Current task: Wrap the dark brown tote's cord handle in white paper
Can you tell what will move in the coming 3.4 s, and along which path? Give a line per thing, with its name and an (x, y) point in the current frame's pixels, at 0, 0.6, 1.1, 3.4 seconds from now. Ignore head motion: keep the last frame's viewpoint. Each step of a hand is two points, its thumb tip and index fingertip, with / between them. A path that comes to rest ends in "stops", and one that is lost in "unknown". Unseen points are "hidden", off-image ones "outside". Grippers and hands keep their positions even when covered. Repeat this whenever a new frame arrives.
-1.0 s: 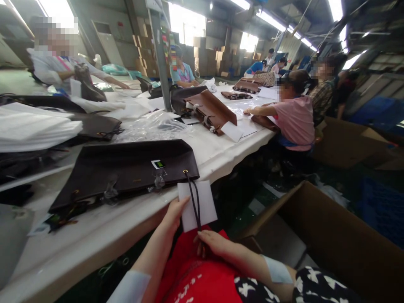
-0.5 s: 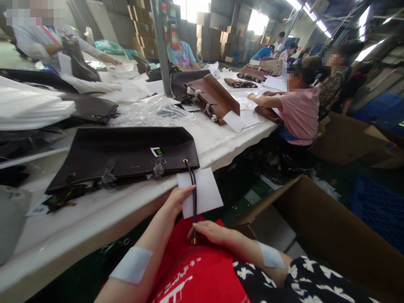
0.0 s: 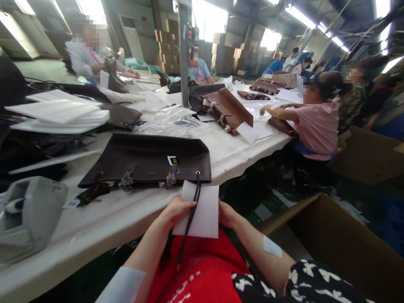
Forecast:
white wrapping paper: (198, 210) (189, 207) (185, 202) (191, 201)
left hand: (196, 204)/(194, 199) (187, 202)/(188, 206) (187, 204)/(182, 203) (190, 200)/(182, 194)
right hand: (215, 198)/(208, 203) (189, 197)/(190, 202) (186, 194)/(187, 199) (188, 189)/(188, 191)

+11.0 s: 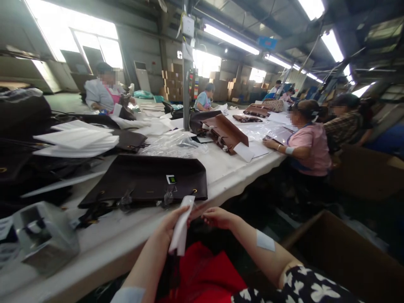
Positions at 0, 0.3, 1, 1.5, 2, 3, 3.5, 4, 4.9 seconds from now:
white wrapping paper: (182, 225) (186, 226) (193, 233) (197, 237) (195, 235) (192, 226) (189, 241) (191, 240) (185, 233)
right hand: (202, 216)/(202, 219) (185, 217)/(189, 218) unknown

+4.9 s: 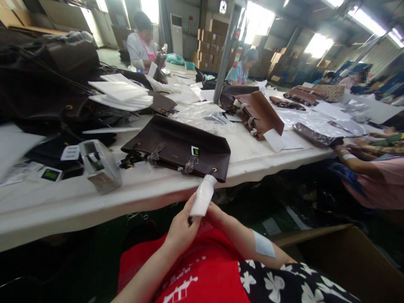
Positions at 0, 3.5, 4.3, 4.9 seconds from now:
left hand: (198, 213)/(193, 196) (206, 209)/(205, 210) (209, 208)/(205, 211) (196, 193)/(199, 204)
right hand: (196, 202)/(192, 206) (182, 201)/(184, 203) (204, 207)/(212, 211) (212, 213)/(213, 214)

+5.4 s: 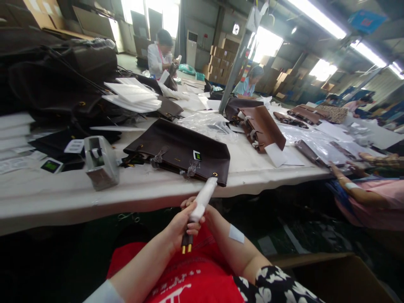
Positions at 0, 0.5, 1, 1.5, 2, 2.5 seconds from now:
white wrapping paper: (203, 199) (205, 201) (203, 199) (204, 203) (203, 204) (214, 203)
left hand: (195, 202)/(203, 213) (200, 212)/(197, 198) (199, 215)/(204, 204) (196, 215)/(192, 204) (197, 208)/(196, 216) (199, 197)/(200, 201)

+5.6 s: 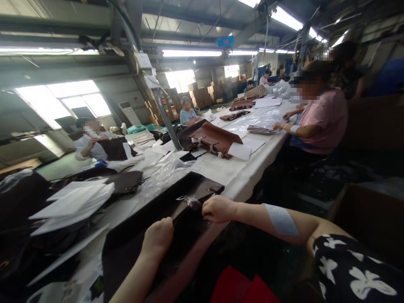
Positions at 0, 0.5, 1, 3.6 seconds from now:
dark brown tote bag: (161, 231) (188, 189) (154, 228) (155, 245)
right hand: (205, 219)/(201, 214) (210, 210)/(205, 195) (211, 212)/(211, 191) (162, 282)/(159, 267)

